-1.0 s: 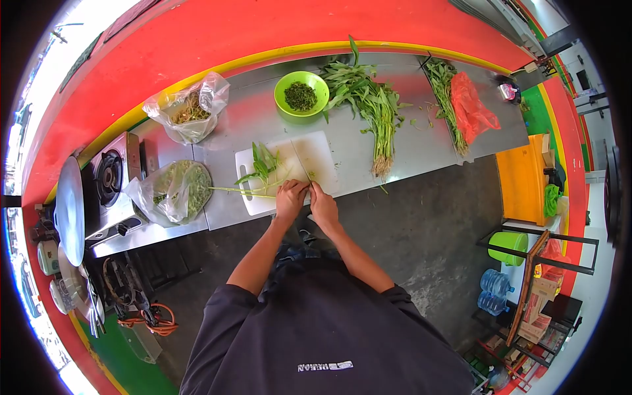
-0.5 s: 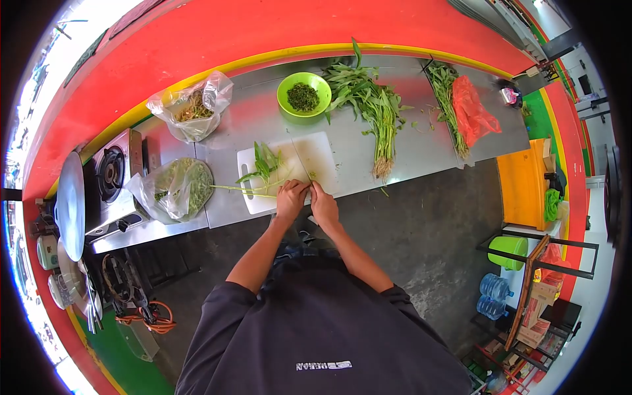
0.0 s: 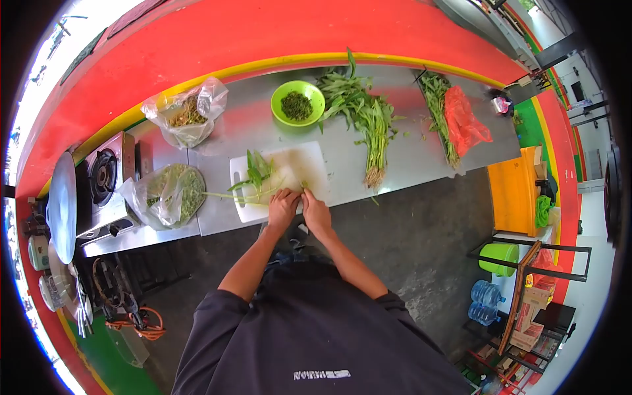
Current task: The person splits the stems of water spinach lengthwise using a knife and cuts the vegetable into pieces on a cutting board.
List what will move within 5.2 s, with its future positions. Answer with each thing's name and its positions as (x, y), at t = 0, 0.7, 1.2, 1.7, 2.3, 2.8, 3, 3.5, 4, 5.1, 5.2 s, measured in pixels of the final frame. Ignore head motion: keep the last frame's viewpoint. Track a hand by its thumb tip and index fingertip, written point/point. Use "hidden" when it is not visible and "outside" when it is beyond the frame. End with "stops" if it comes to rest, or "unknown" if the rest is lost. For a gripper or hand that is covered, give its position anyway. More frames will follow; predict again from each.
kitchen knife: (297, 178) (297, 176) (296, 176) (298, 177) (302, 192) (303, 192) (302, 191) (301, 184) stops
right hand: (303, 195)/(305, 189) (308, 193)/(309, 193) (305, 193)/(308, 192) (306, 197)/(307, 195) (308, 211)/(309, 205) (309, 215)/(310, 208) (309, 214)/(310, 208) (304, 205)/(307, 198) (305, 210)/(307, 204) (300, 201)/(305, 194) (301, 203)/(305, 196)

